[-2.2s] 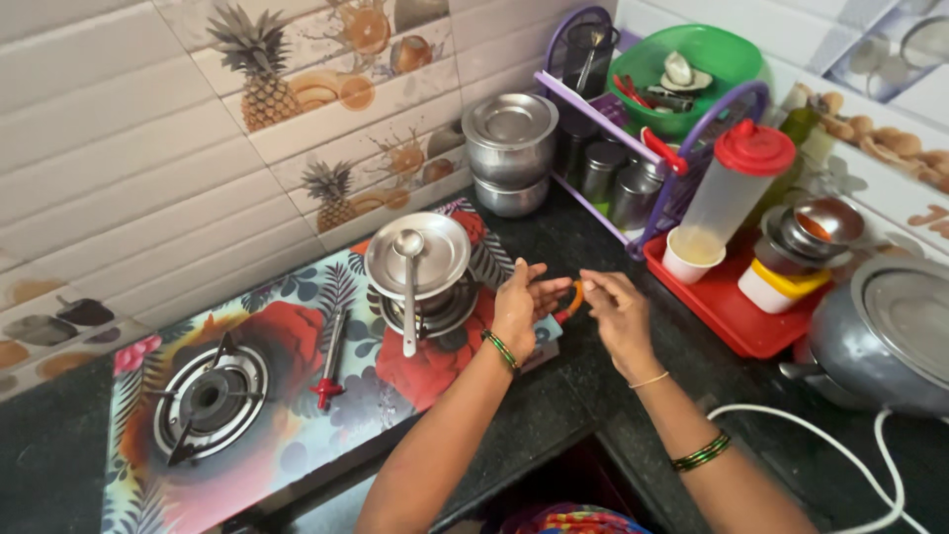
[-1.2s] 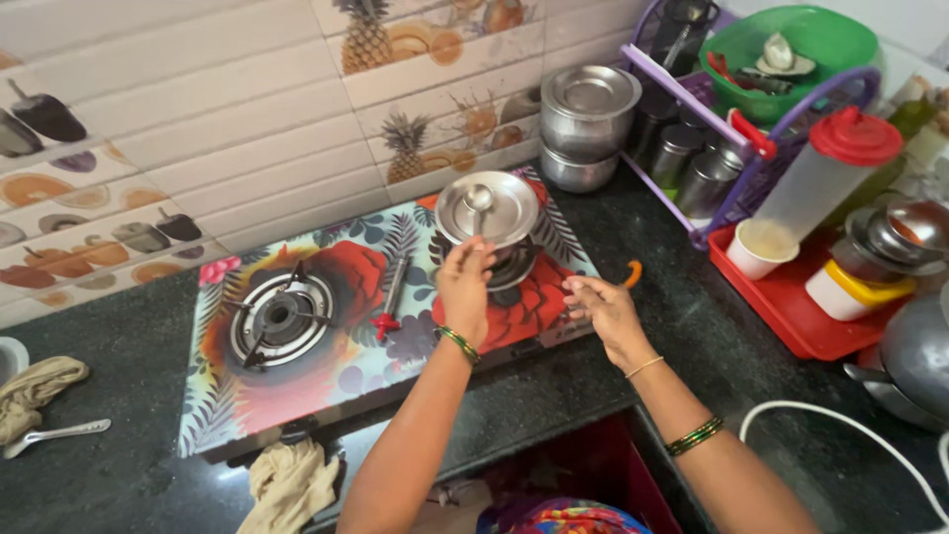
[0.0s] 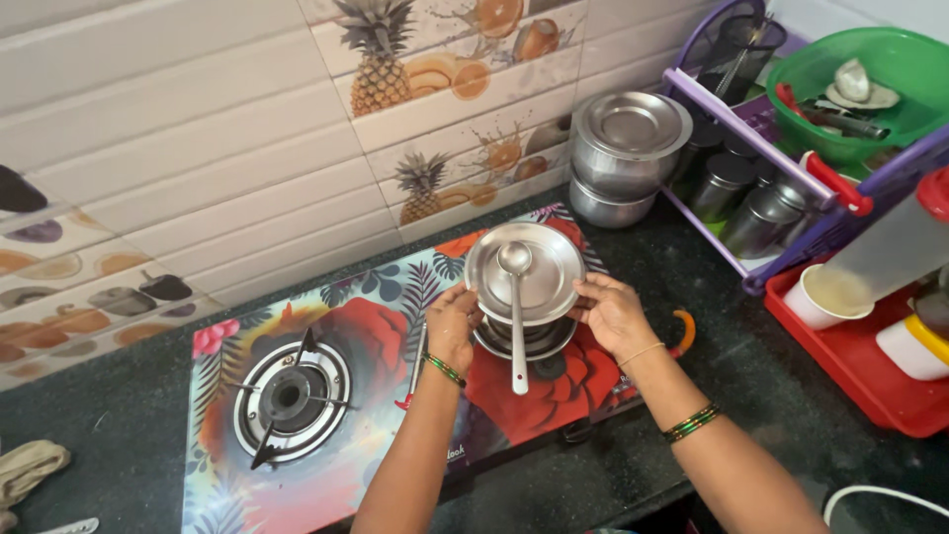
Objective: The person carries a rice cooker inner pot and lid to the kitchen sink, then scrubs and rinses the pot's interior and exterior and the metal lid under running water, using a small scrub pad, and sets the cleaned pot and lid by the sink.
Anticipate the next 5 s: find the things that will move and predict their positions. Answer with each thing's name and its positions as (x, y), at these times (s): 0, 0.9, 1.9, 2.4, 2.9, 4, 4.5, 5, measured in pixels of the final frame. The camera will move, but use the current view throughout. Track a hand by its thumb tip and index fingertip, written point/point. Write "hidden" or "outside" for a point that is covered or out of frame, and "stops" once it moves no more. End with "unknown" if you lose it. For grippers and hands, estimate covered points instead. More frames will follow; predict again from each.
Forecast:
small steel pot with plate lid and spoon on top: (523, 276) (671, 259) (646, 261) (681, 265) (681, 265) hidden hidden hidden
left hand: (474, 291)/(475, 283) (613, 277)/(617, 270) (607, 285)/(605, 281) (600, 309)/(590, 304) (541, 387)/(544, 383) outside outside outside
right hand: (580, 283)/(572, 278) (730, 272)/(723, 267) (702, 289)/(703, 279) (715, 319)/(715, 314) (628, 344)/(613, 364) outside outside outside

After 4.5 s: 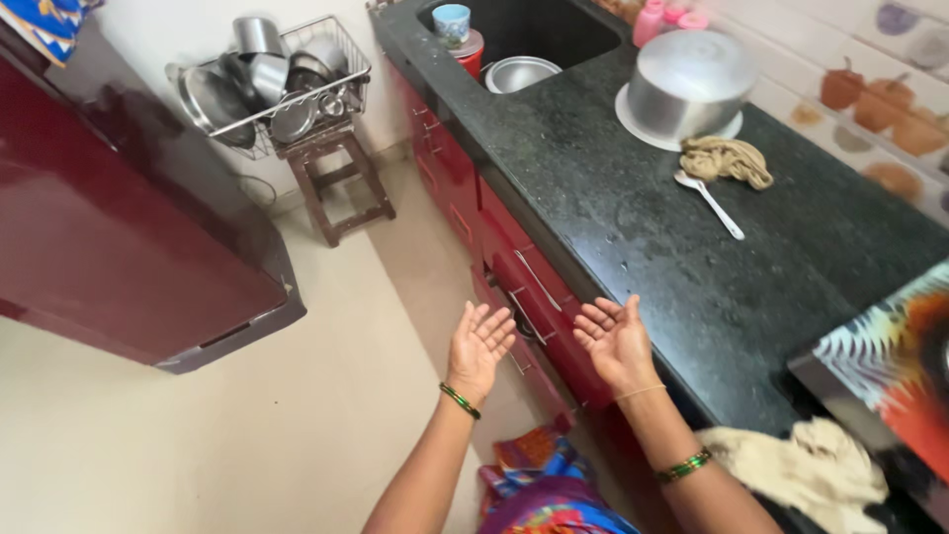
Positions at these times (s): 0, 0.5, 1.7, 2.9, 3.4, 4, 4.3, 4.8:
small green scrub pad: hidden hidden hidden (443, 43) (443, 43) (450, 54) (463, 56) (466, 23)
left hand: (467, 306)/(487, 305) (449, 212)/(465, 221) (380, 118)/(402, 133) (423, 48)/(433, 63) (455, 53)/(457, 56) (436, 41)/(438, 34) (445, 57)/(445, 58) (446, 61)/(446, 56)
right hand: (636, 299)/(597, 302) (601, 212)/(571, 221) (507, 122)/(488, 134) (490, 65)/(483, 72) (494, 52)/(493, 59) (448, 80)/(458, 81) (470, 78)/(472, 79) (477, 50)/(484, 45)

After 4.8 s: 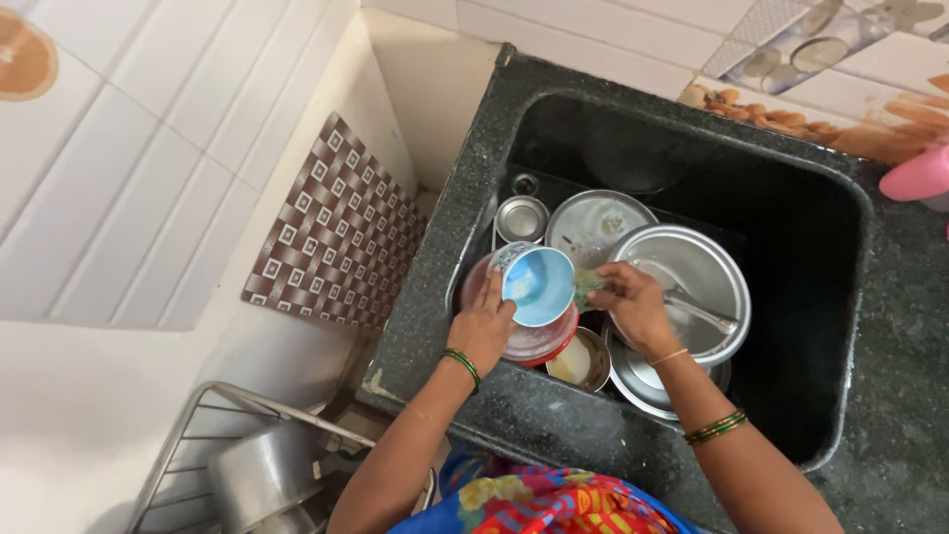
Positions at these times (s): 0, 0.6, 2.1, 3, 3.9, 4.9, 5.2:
small green scrub pad: (589, 288) (527, 290) (614, 266) (724, 280) (762, 207) hidden hidden
steel rice serving spoon: (690, 307) (690, 307) (690, 307) (690, 307) (690, 307) (656, 313) (685, 292)
left hand: (514, 322)/(505, 312) (509, 321)/(504, 317) (542, 326)/(526, 301) (634, 306)/(621, 280) outside (687, 209)/(687, 209) (663, 230)/(663, 227)
right hand: (592, 295)/(595, 273) (532, 307)/(534, 307) (620, 249)/(606, 270) (729, 248)/(703, 277) (736, 178)/(734, 185) (701, 347)/(699, 343) (710, 338)/(721, 337)

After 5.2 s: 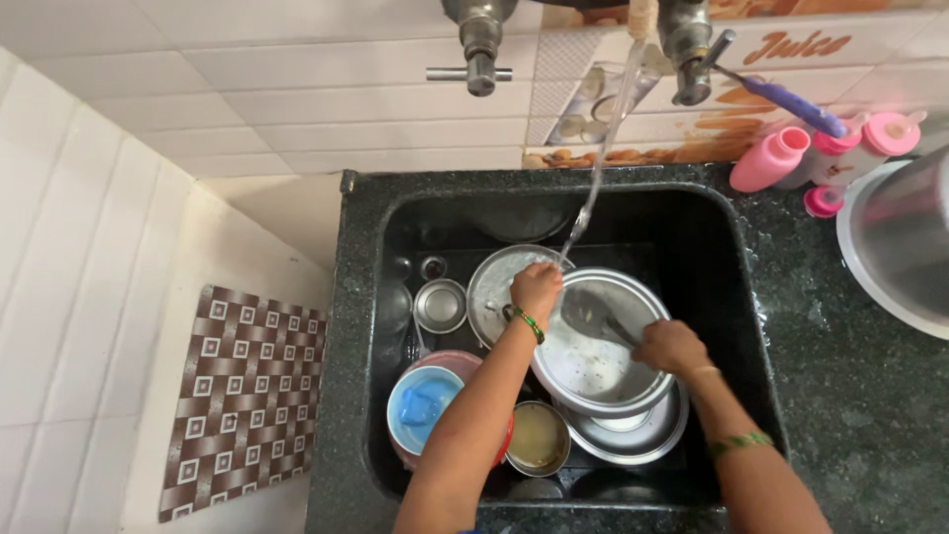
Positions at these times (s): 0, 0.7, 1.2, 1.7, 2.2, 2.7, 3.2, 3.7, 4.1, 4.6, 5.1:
steel rice serving spoon: (599, 319) (559, 252) (582, 236) (571, 328) (656, 414) (668, 432) (677, 438) (638, 404) (641, 398) (680, 363) (678, 384)
left hand: (557, 269)/(558, 265) (567, 270)/(560, 252) (566, 259)/(565, 241) (534, 352)/(534, 319) (621, 438)/(608, 420) (648, 446)/(638, 435) (646, 445)/(634, 430) (612, 423)/(589, 403) (612, 417)/(592, 399) (605, 405)/(595, 388) (623, 418)/(611, 398)
right hand: (635, 356)/(647, 349) (575, 303)/(578, 320) (624, 314)/(619, 318) (630, 315)/(635, 301) (663, 341)/(656, 320) (669, 402)/(657, 392) (661, 382)/(649, 367) (650, 374)/(642, 340) (636, 366)/(637, 325) (623, 402)/(607, 364) (623, 367)/(631, 366)

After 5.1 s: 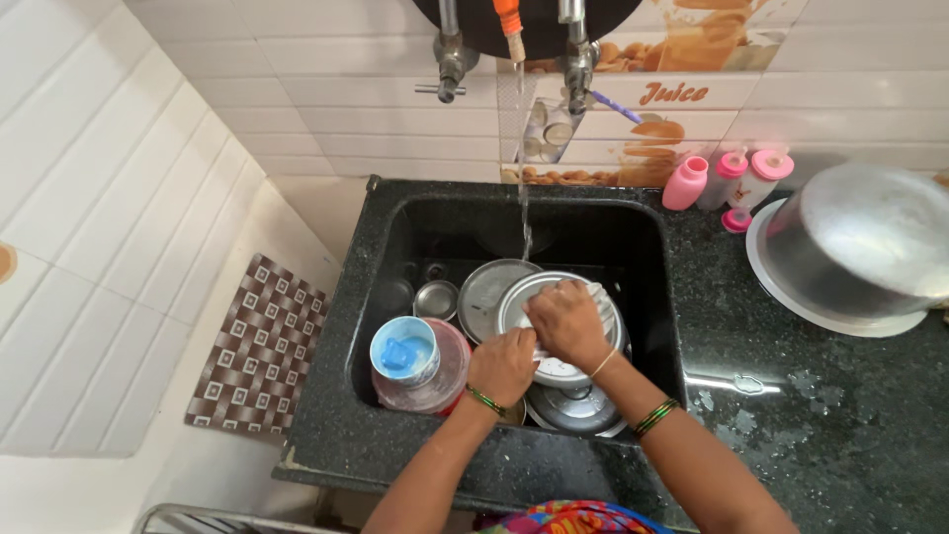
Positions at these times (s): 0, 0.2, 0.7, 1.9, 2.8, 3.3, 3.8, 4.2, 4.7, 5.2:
steel rice serving spoon: (571, 325) (558, 330) (544, 329) (541, 305) (527, 322) (548, 334) (548, 339) (550, 335) (557, 324) (560, 303)
left hand: (539, 363)/(529, 344) (533, 359)/(523, 343) (530, 358)/(521, 335) (531, 363)/(533, 367) (537, 359)/(533, 368) (553, 373)/(548, 383) (548, 380)/(545, 383) (545, 380)/(543, 384) (548, 378)/(547, 381) (556, 331)/(566, 354)
right hand: (532, 311)/(540, 313) (574, 271)/(574, 276) (555, 286)/(556, 268) (521, 362)/(513, 306) (523, 336)/(525, 280) (545, 279)/(558, 284) (545, 289)/(560, 292) (544, 281)/(561, 288) (572, 263)/(585, 283) (608, 257)/(582, 263)

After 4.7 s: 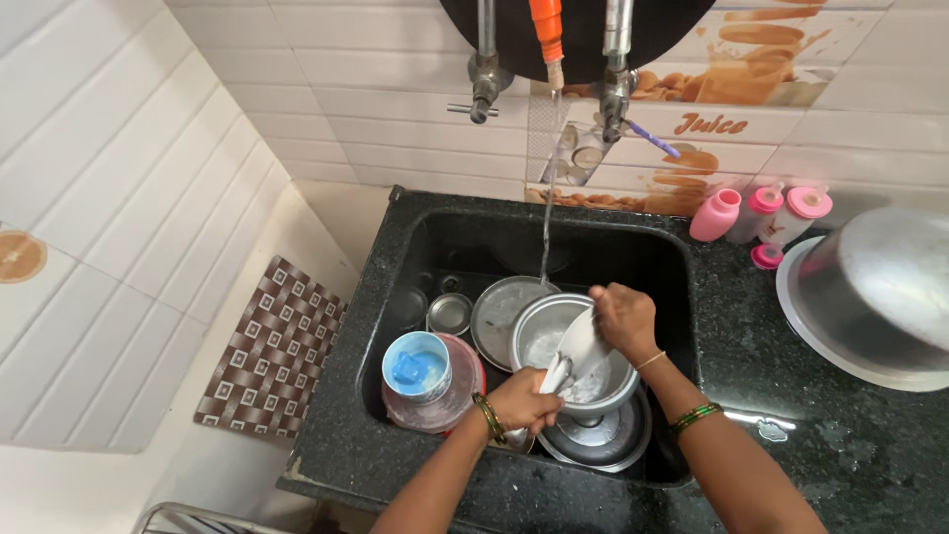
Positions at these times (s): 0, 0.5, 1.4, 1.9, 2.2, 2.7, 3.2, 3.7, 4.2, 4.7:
small green scrub pad: hidden hidden (570, 341) (566, 338) (575, 363) (549, 369) (506, 387) hidden hidden hidden
steel rice serving spoon: (575, 349) (579, 328) (538, 325) (542, 332) (517, 334) (505, 332) (474, 363) (455, 360) (462, 369) (462, 369)
left hand: (562, 403)/(561, 406) (573, 356)/(582, 380) (523, 301)/(528, 301) (529, 317)/(538, 323) (496, 313)/(505, 317) (468, 309)/(483, 333) (456, 360)/(448, 354) (505, 367)/(496, 355) (521, 357)/(514, 349) (534, 354)/(522, 333)
right hand: (594, 287)/(606, 308) (632, 283)/(604, 287) (549, 354)/(548, 348) (541, 346)/(541, 343) (551, 370)/(557, 380) (532, 385)/(535, 380) (494, 400)/(487, 387) (552, 397)/(550, 381) (573, 404)/(574, 398) (610, 331)/(617, 326)

